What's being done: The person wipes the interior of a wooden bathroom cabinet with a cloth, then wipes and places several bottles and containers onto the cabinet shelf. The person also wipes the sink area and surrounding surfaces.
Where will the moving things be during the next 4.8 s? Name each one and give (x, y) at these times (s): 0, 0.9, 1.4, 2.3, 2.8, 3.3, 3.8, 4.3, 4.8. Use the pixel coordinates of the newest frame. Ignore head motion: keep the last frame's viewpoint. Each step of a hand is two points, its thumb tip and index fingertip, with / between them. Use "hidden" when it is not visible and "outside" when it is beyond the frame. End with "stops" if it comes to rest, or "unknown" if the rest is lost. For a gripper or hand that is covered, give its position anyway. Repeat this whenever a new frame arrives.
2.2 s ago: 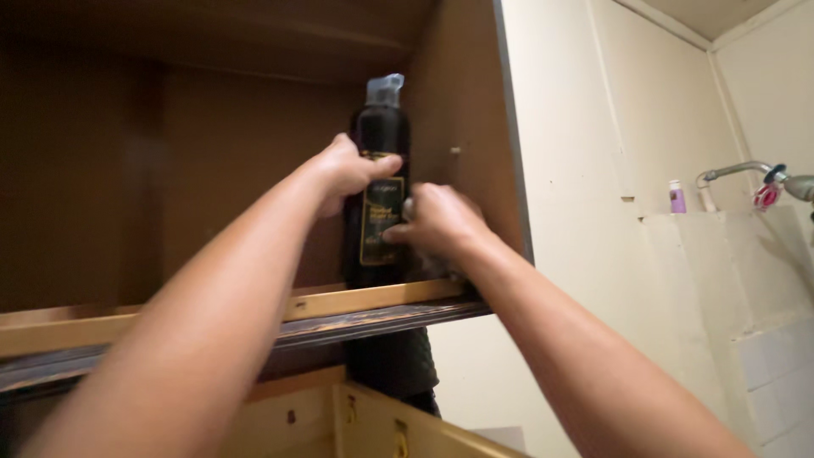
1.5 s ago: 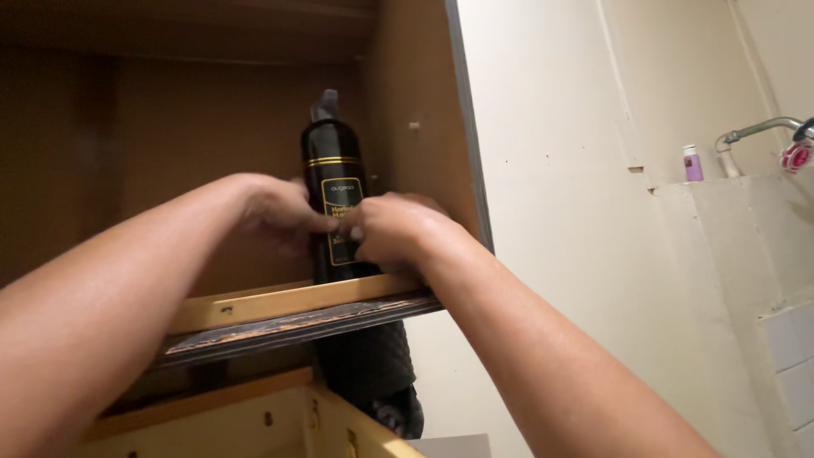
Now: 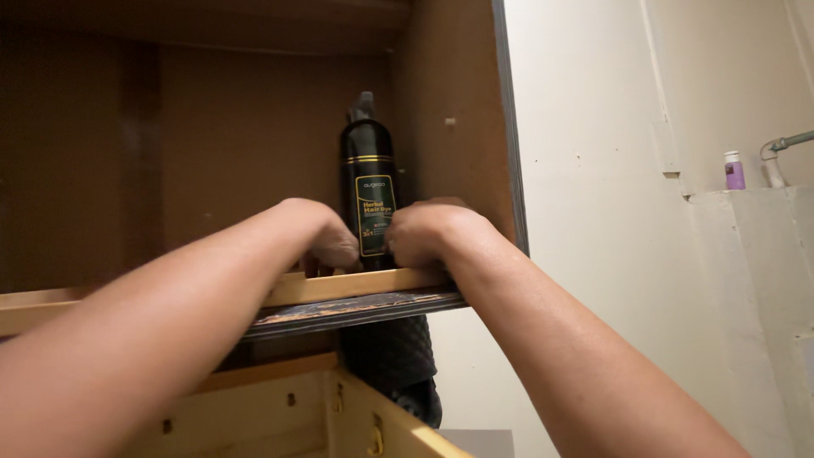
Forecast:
black pump bottle with gold label: (370, 191) (349, 170) stops
grey-white cleaning cloth: hidden (498, 230) outside outside outside outside outside outside hidden
left hand: (353, 268)/(343, 281) (450, 210)/(435, 219) outside outside outside outside outside outside unknown
right hand: (406, 253)/(394, 253) (463, 162)/(475, 159) unknown

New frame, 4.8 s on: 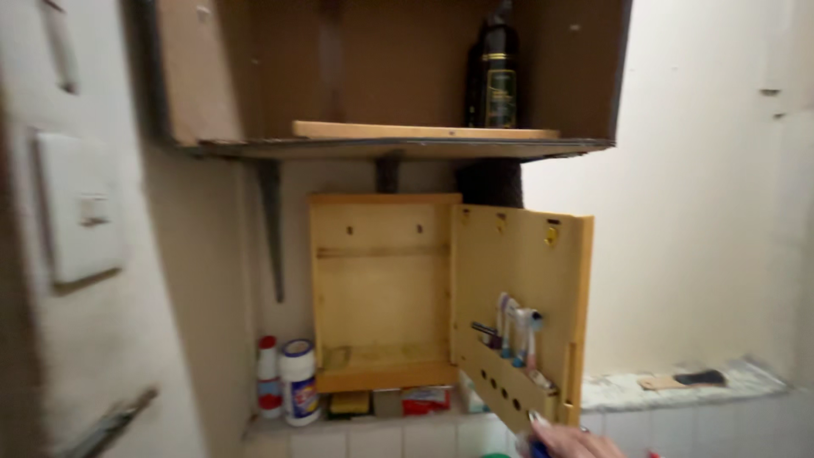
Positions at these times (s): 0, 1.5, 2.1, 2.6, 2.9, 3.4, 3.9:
grey-white cleaning cloth: hidden (307, 136) (334, 117) (335, 116) stops
oil bottle with yellow label and blue cap: (539, 448) outside (267, 34) (271, 47) (273, 46) (283, 59) (279, 57)
right hand: outside/(530, 426) (248, 56)/(322, 44) (296, 63)/(322, 72) (308, 69)/(331, 77) (313, 67)/(333, 77) (324, 62)/(336, 75) (330, 64)/(340, 81)

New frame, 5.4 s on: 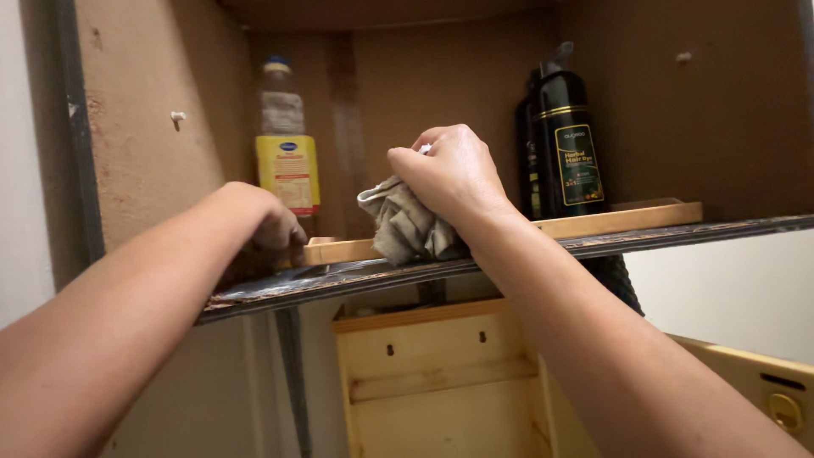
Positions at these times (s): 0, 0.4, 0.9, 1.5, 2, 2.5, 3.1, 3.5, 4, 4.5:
grey-white cleaning cloth: (407, 223) (409, 225) (411, 231) (408, 227) (400, 194) (680, 261) outside outside outside outside
oil bottle with yellow label and blue cap: (286, 165) (295, 171) (291, 173) (281, 177) (188, 151) stops
left hand: (298, 243)/(289, 251) (296, 249)/(287, 257) (308, 245)/(297, 255) (318, 244)/(308, 256) (319, 178)/(318, 182) (621, 244)/(580, 266) unknown
right hand: (402, 159)/(412, 163) (403, 162)/(416, 168) (400, 170)/(411, 175) (369, 168)/(405, 170) (417, 194)/(394, 171) (619, 172)/(621, 181) outside outside outside outside

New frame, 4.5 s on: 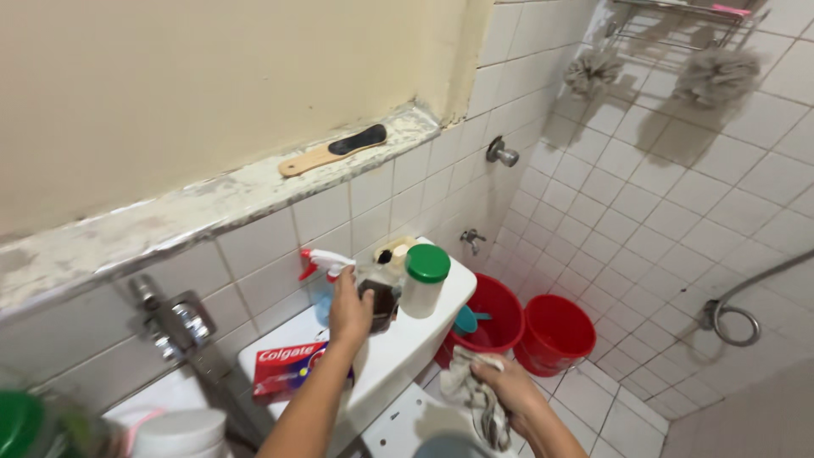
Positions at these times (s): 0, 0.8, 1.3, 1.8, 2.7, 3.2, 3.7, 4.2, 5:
grey-white cleaning cloth: (473, 392) (447, 408) outside outside hidden hidden hidden hidden hidden
clear spouted pouch of dark liquid: (376, 298) (405, 353) outside hidden hidden hidden hidden hidden hidden
left hand: (369, 291)/(349, 265) (377, 290)/(386, 304) outside unknown
right hand: (474, 365)/(464, 361) (435, 398)/(424, 360) outside outside unknown

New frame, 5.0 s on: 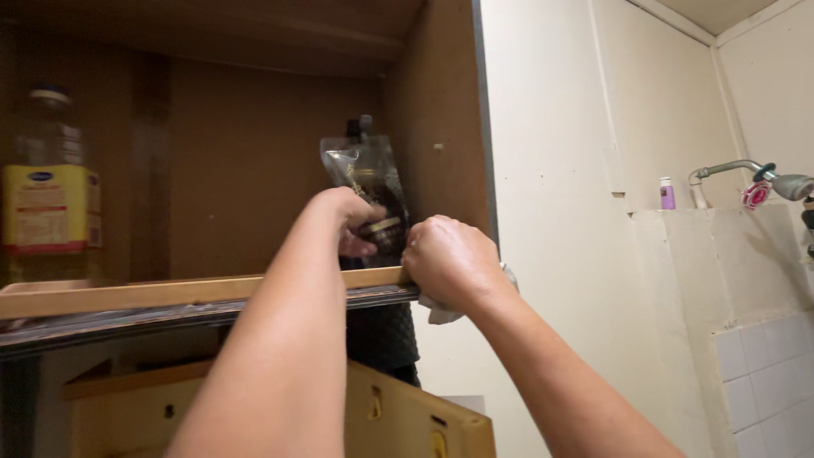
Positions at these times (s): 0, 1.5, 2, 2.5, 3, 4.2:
grey-white cleaning cloth: (445, 308) (444, 310) (499, 296) outside outside outside
left hand: (373, 214)/(372, 219) (375, 237)/(359, 231) (483, 266)/(452, 280) outside outside outside
right hand: (414, 250)/(415, 262) (412, 246)/(416, 251) (480, 246)/(483, 243) outside outside outside

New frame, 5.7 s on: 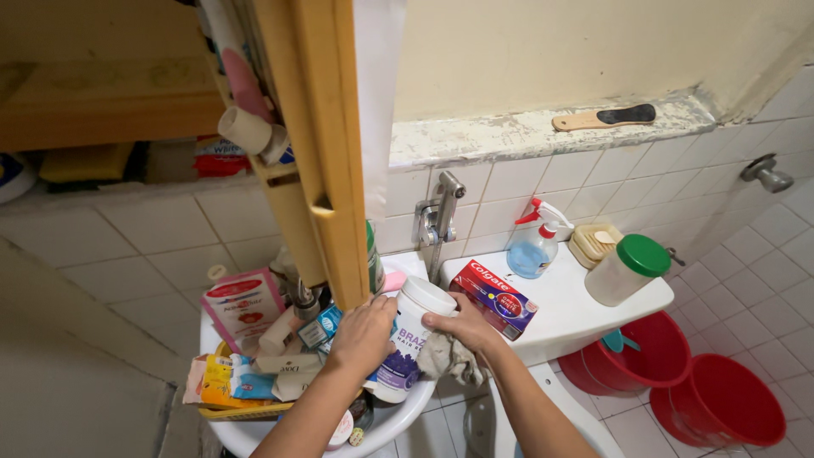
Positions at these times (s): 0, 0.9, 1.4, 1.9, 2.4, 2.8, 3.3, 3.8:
grey-white cleaning cloth: (449, 358) (505, 353) (522, 364) (523, 400) (477, 396) (444, 401) outside outside
white jar with purple label: (410, 338) (456, 330) (464, 349) (442, 402) outside outside hidden hidden
left hand: (390, 349)/(391, 310) (394, 335)/(400, 327) (401, 380)/(405, 329) (468, 396)/(438, 290) outside/(433, 325) outside/(426, 387) outside/(397, 438) outside
right hand: (426, 319)/(440, 297) (474, 320)/(482, 273) (479, 335)/(484, 277) (487, 370)/(478, 292) (465, 381)/(457, 337) (451, 420)/(454, 385) outside/(484, 446) outside

